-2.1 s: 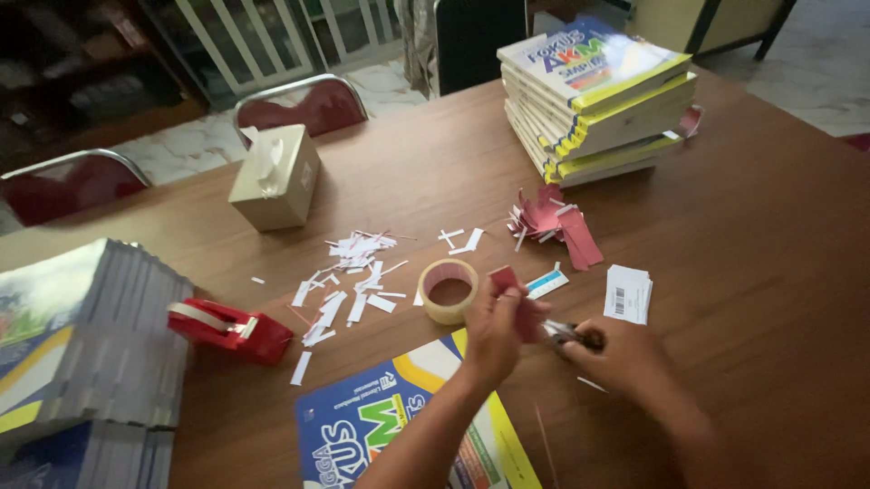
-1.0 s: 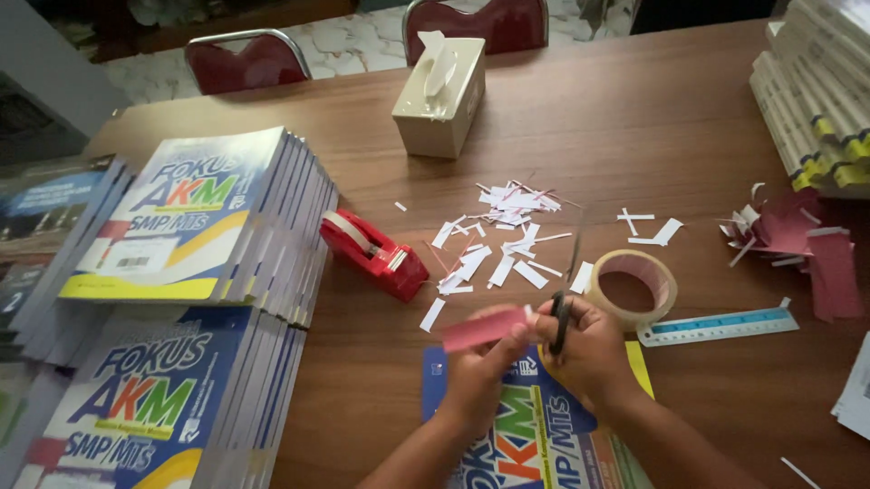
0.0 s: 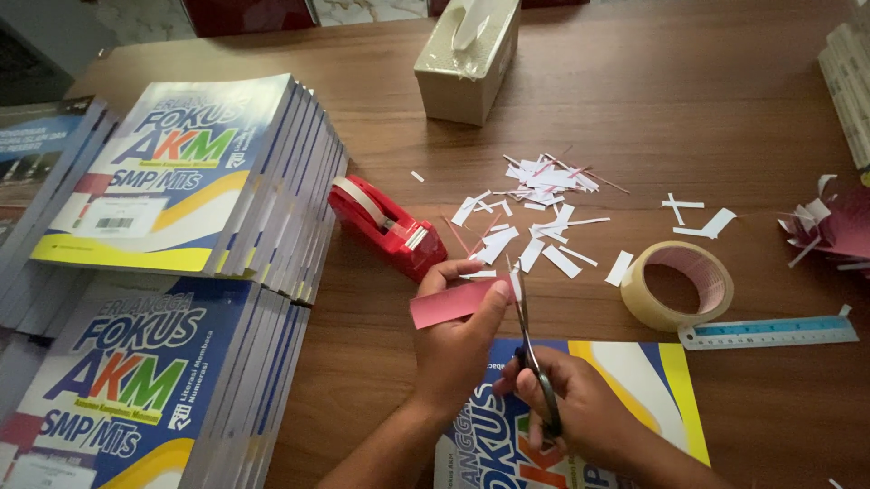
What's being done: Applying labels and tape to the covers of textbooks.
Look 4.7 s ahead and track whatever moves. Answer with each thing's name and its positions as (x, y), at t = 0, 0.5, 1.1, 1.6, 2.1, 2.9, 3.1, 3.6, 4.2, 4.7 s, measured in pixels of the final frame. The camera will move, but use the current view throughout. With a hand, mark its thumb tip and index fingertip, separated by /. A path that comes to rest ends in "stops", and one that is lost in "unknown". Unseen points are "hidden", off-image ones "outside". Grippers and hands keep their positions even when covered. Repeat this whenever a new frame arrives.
pink paper strip: (461, 302) (466, 302) (467, 302) (465, 302) (463, 298) (521, 295) (521, 295) (474, 249) (484, 258) (485, 259)
black-handled scissors: (525, 334) (525, 333) (525, 332) (525, 332) (536, 332) (589, 299) (594, 297) (530, 339) (525, 336) (524, 336)
left hand: (500, 293)/(481, 269) (506, 295)/(486, 272) (506, 297)/(485, 273) (504, 292)/(486, 268) (500, 286)/(487, 283) (520, 314)/(514, 302) (527, 319)/(530, 295) (490, 303)/(485, 241) (501, 313)/(493, 245) (502, 314)/(493, 247)
right hand: (522, 366)/(507, 386) (529, 361)/(512, 388) (530, 363)/(514, 391) (525, 361)/(517, 396) (533, 349)/(525, 380) (544, 341)/(547, 331) (550, 336)/(551, 329) (531, 378)/(513, 382) (535, 378)/(514, 400) (533, 380)/(515, 400)

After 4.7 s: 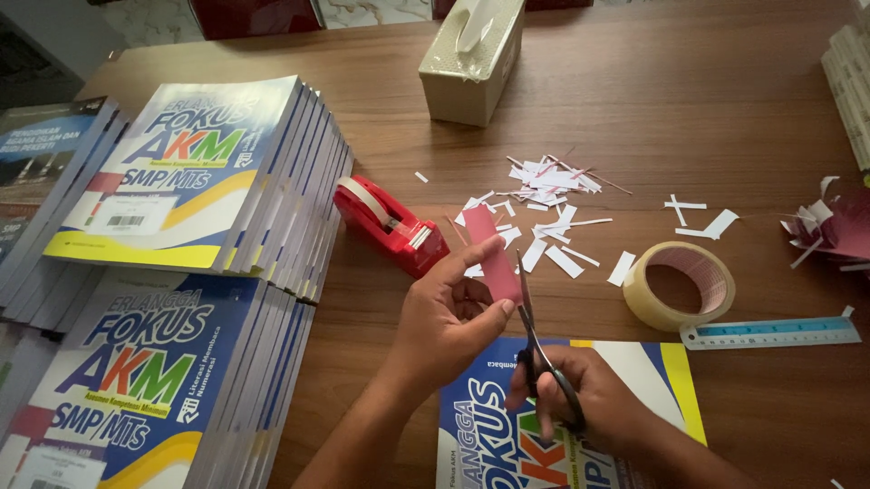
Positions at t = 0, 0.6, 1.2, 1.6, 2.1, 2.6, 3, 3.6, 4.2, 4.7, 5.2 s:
pink paper strip: (492, 255) (488, 253) (485, 251) (501, 265) (500, 265) (502, 261) (521, 276) (529, 283) (530, 280) (530, 283) (528, 292)
black-handled scissors: (530, 333) (527, 329) (525, 328) (533, 331) (533, 330) (532, 325) (543, 328) (546, 328) (547, 326) (576, 293) (570, 273)
left hand: (509, 311)/(500, 244) (505, 311)/(493, 234) (502, 307)/(489, 227) (512, 323)/(505, 238) (513, 322)/(504, 233) (513, 318)/(503, 246) (524, 334)/(522, 258) (528, 339)/(529, 265) (530, 340)/(530, 265) (530, 338)/(530, 262) (531, 321)/(531, 270)
right hand: (539, 377)/(520, 398) (535, 372)/(527, 397) (525, 367)/(537, 401) (533, 365)/(539, 399) (530, 365)/(539, 396) (528, 364)/(534, 392) (536, 356)/(535, 386) (541, 349)/(538, 380) (538, 352)/(537, 383) (555, 319)/(542, 333) (586, 311)/(596, 279)

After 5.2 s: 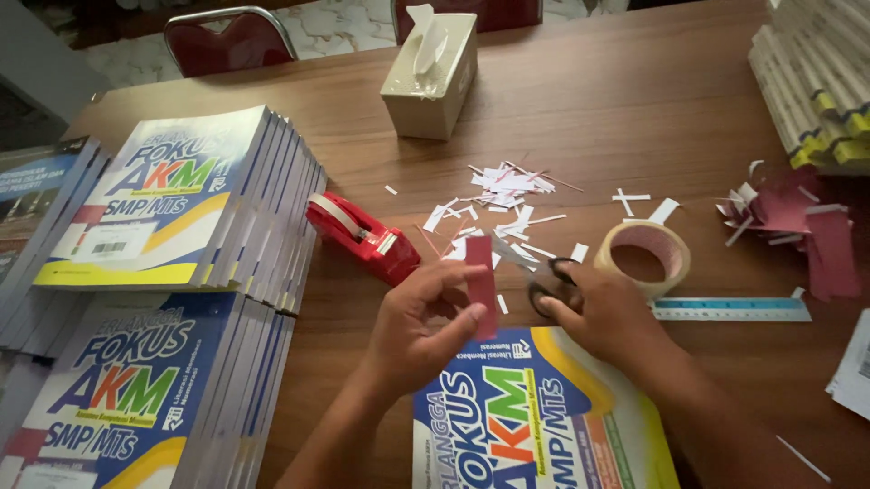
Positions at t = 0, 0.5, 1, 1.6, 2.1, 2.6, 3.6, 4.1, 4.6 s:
pink paper strip: (481, 288) (575, 410) outside outside outside outside outside outside outside
blue and white ruler: (730, 310) (730, 310) (730, 310) (729, 355) (729, 362) (726, 362) outside outside outside
left hand: (486, 314)/(483, 268) (558, 432)/(581, 379) outside/(609, 483) outside outside/(596, 475) outside/(608, 486) outside outside outside
right hand: (549, 306)/(558, 276) (547, 301)/(560, 278) (718, 325)/(719, 300) (747, 390)/(772, 382) (778, 423)/(799, 415) (793, 426)/(797, 395) outside outside outside

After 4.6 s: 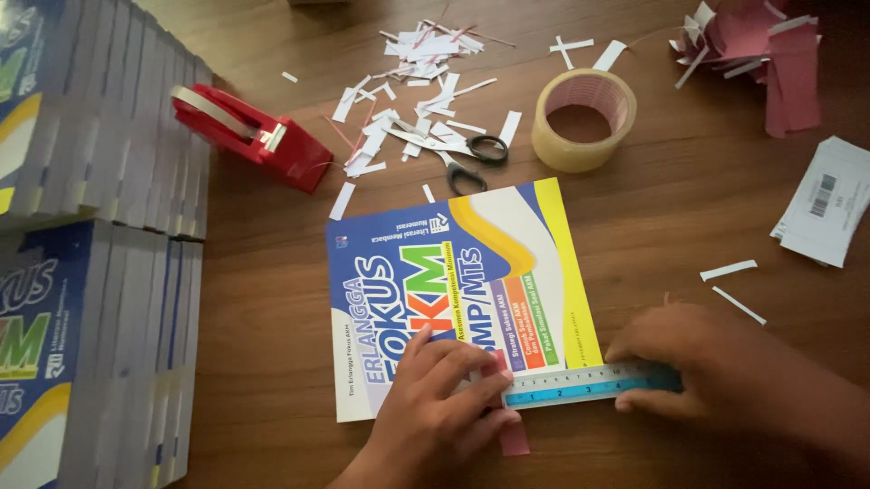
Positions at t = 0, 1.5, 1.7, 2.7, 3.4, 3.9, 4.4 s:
pink paper strip: (507, 403) (507, 410) (506, 411) (503, 410) (504, 411) (506, 422) (506, 415)
blue and white ruler: (598, 382) (597, 383) (597, 383) (595, 383) (616, 296) (622, 293) (614, 297)
left hand: (515, 412)/(509, 381) (514, 428)/(509, 369) (514, 426)/(507, 370) (515, 428)/(507, 368) (512, 429)/(508, 371) (521, 448)/(508, 374) (490, 400)/(507, 373)
right hand: (633, 407)/(621, 370) (632, 403)/(627, 379) (632, 407)/(629, 381) (632, 402)/(627, 376) (641, 320)/(646, 288) (641, 308)/(661, 230) (602, 305)/(611, 244)

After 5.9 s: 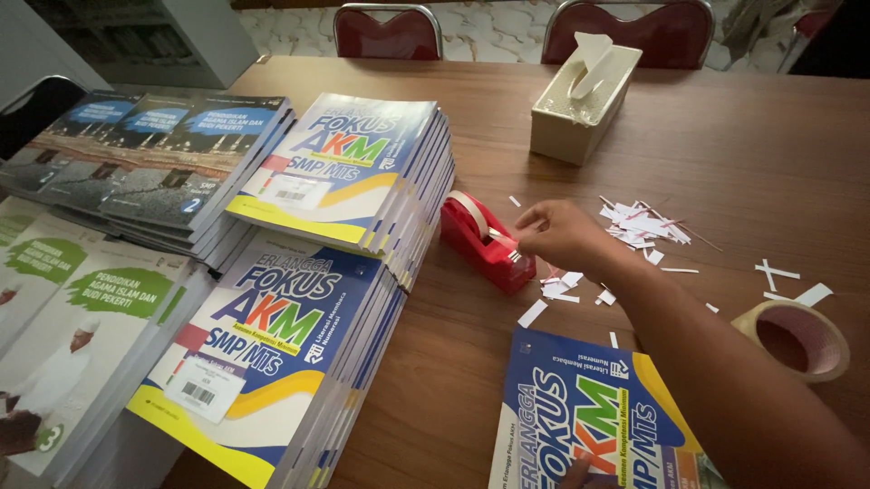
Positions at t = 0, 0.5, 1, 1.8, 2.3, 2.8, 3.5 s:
small piece of clear tape: (515, 243) (516, 252) (525, 260) outside outside outside outside
right hand: (519, 246)/(519, 234) (523, 255)/(531, 233) (528, 273)/(531, 255) outside/(731, 488) outside outside outside

